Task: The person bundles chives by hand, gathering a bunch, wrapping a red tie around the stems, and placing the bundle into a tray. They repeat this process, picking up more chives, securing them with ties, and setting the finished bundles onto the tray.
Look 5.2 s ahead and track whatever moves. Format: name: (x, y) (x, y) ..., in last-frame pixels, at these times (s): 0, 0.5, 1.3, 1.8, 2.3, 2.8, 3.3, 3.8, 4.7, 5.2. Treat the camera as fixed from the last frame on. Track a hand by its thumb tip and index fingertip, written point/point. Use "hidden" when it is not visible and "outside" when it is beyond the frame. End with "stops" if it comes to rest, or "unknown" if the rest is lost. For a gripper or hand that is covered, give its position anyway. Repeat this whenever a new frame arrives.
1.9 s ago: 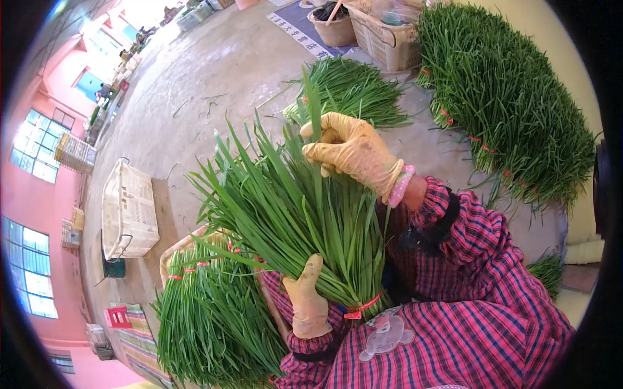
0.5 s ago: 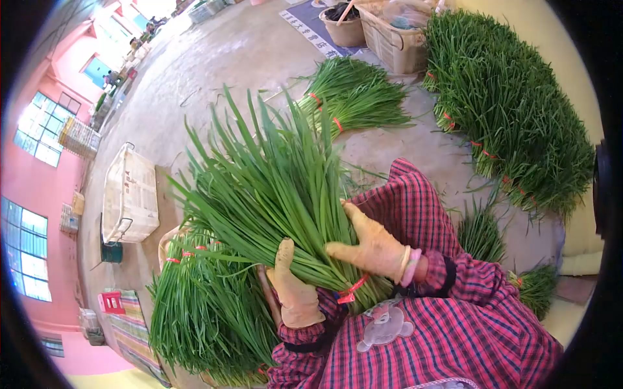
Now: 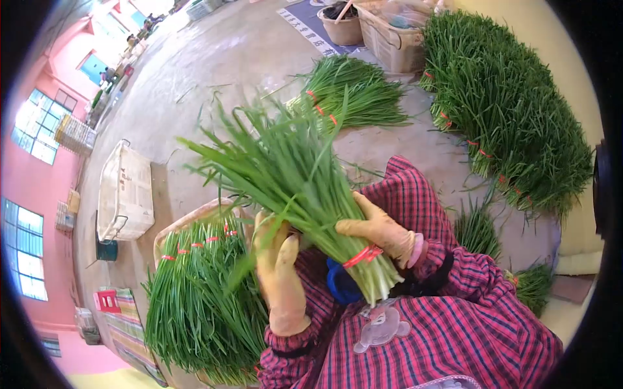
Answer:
large chive bundle with red tie: (297, 190) (279, 190) (280, 193) (271, 181) (287, 187) (283, 182) (298, 187) (277, 187) (277, 194) (276, 207)
left hand: (281, 235)/(280, 217) (293, 227)/(297, 209) (275, 222)/(278, 207) (311, 222)/(298, 209) (309, 222)/(299, 212) (322, 220)/(307, 208) (324, 219)/(310, 206) (271, 210)/(280, 192) (287, 224)/(276, 208) (288, 228)/(281, 214)
right hand: (337, 225)/(341, 192) (330, 253)/(342, 179) (343, 249)/(338, 208) (293, 196)/(280, 187) outside (269, 195)/(270, 185) (266, 134)/(271, 123) (345, 254)/(346, 186) (316, 220)/(308, 210) (263, 195)/(266, 191)

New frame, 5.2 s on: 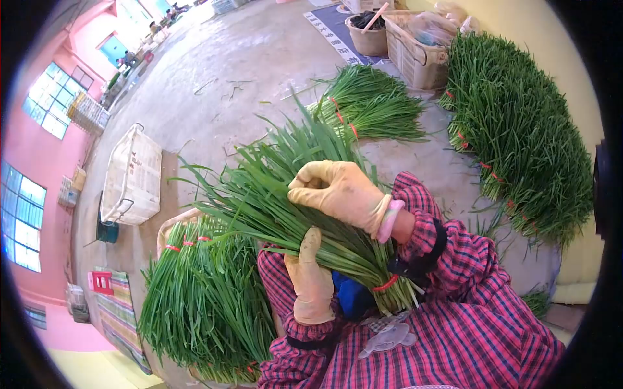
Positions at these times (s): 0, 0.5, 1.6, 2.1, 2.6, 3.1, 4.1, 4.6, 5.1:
large chive bundle with red tie: (302, 209) (305, 208) (308, 206) (315, 208) (306, 216) (374, 179) (434, 173) stops
chive bundle with red tie: (382, 120) (382, 120) (382, 120) (382, 120) (382, 120) (382, 120) (382, 120) (371, 118) (389, 135)
left hand: (311, 232)/(304, 217) (313, 230)/(302, 214) (311, 228)/(301, 215) (313, 228)/(304, 213) (272, 223)/(269, 212) (210, 142)/(218, 138) (254, 208)/(256, 198) stops
right hand: (293, 197)/(294, 193) (320, 194)/(313, 191) (338, 225)/(339, 222) (341, 211)/(342, 213) (382, 237)/(381, 194) (433, 193)/(402, 193) (364, 162)/(364, 144) (350, 143)/(341, 131) (365, 145)/(368, 153)

